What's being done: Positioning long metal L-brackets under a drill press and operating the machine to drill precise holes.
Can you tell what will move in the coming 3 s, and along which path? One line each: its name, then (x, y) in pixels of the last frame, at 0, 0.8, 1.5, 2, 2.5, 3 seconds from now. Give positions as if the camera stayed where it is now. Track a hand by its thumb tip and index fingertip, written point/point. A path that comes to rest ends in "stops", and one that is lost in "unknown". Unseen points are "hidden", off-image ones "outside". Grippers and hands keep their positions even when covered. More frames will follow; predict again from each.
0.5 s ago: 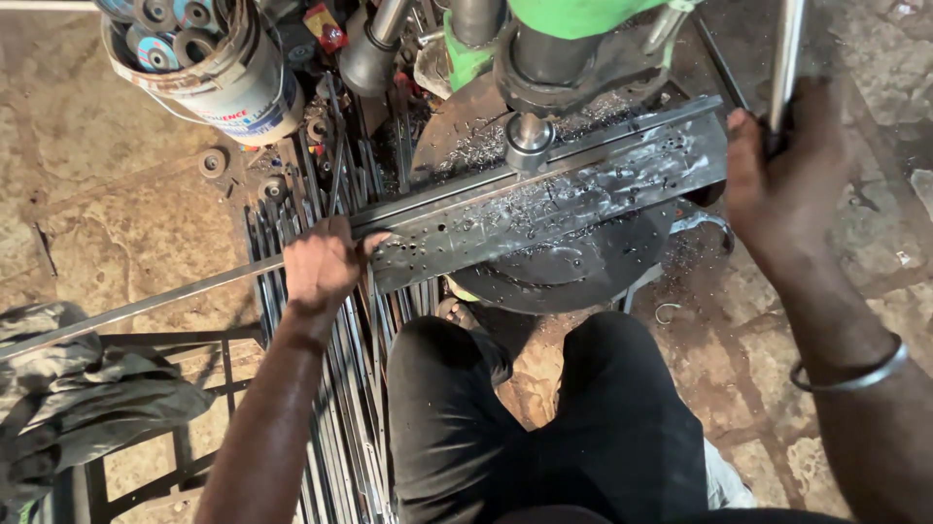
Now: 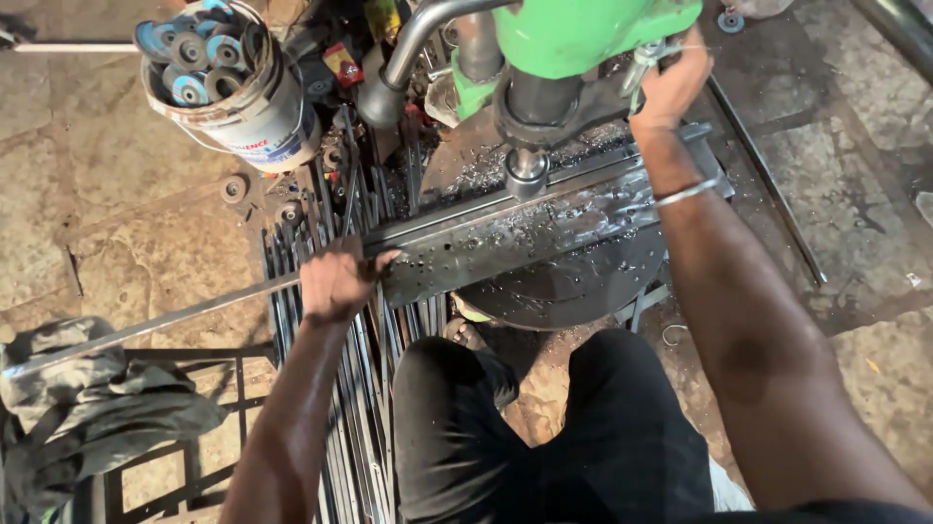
long metal L-bracket: (364, 256) (368, 258) (357, 252) (364, 259) (395, 265) (403, 238)
drill press feed handle: (895, 32) (865, 39) (785, 88) (862, 101) (844, 111) (805, 103)
left hand: (394, 253)/(353, 266) (393, 256)/(355, 266) (388, 251)/(348, 261) (312, 287)/(289, 290) (386, 280)/(324, 243) (352, 267)/(322, 254)
right hand: (653, 28)/(665, 26) (690, 24)/(676, 13) (757, 161)/(796, 139) (857, 146)/(861, 112) (848, 147)/(862, 109) (804, 139)/(824, 109)

